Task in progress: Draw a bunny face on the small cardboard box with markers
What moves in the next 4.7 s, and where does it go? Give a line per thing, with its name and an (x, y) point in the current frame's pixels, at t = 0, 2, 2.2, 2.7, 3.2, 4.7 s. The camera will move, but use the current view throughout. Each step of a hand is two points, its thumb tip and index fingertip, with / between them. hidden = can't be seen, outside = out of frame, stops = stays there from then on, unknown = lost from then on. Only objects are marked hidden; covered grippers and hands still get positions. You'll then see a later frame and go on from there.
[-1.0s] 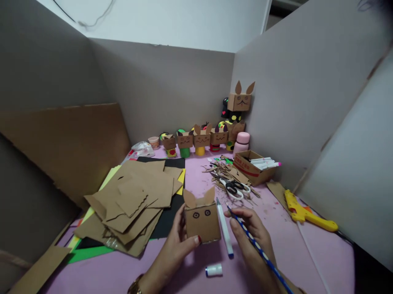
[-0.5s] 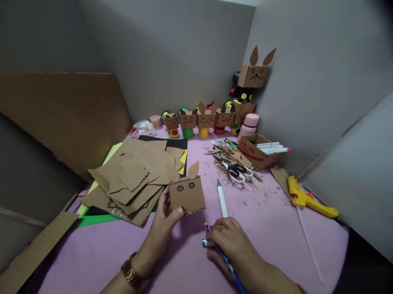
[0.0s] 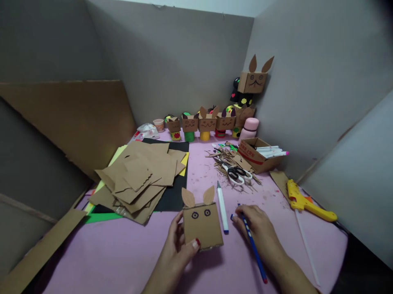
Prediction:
small cardboard bunny box: (203, 226) (201, 240) (201, 246) stops
blue dotted pencil: (252, 243) (240, 262) (243, 265) (235, 263) stops
left hand: (197, 234)/(186, 211) (195, 256)/(182, 231) (196, 258)/(183, 230) (196, 264)/(181, 230) (198, 271)/(183, 228) (198, 270)/(183, 227)
right hand: (238, 214)/(238, 215) (224, 248)/(220, 255) (226, 247)/(221, 255) (221, 251)/(216, 257) stops

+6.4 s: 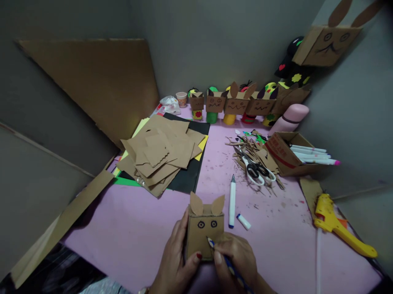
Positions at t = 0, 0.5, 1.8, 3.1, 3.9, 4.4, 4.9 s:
right hand: (220, 249)/(214, 257) (219, 250)/(213, 259) (216, 255)/(212, 264) (215, 252)/(212, 261) (215, 252)/(212, 263) (215, 254)/(212, 264) (216, 256)/(212, 263)

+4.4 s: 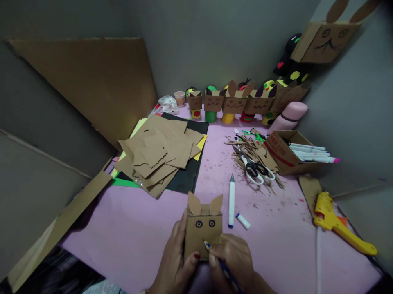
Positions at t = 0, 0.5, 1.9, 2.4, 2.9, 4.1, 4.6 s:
right hand: (213, 256)/(210, 266) (215, 258)/(210, 264) (208, 256)/(207, 267) (210, 259)/(210, 269) (214, 259)/(211, 266) (215, 254)/(210, 256) (216, 252)/(211, 257)

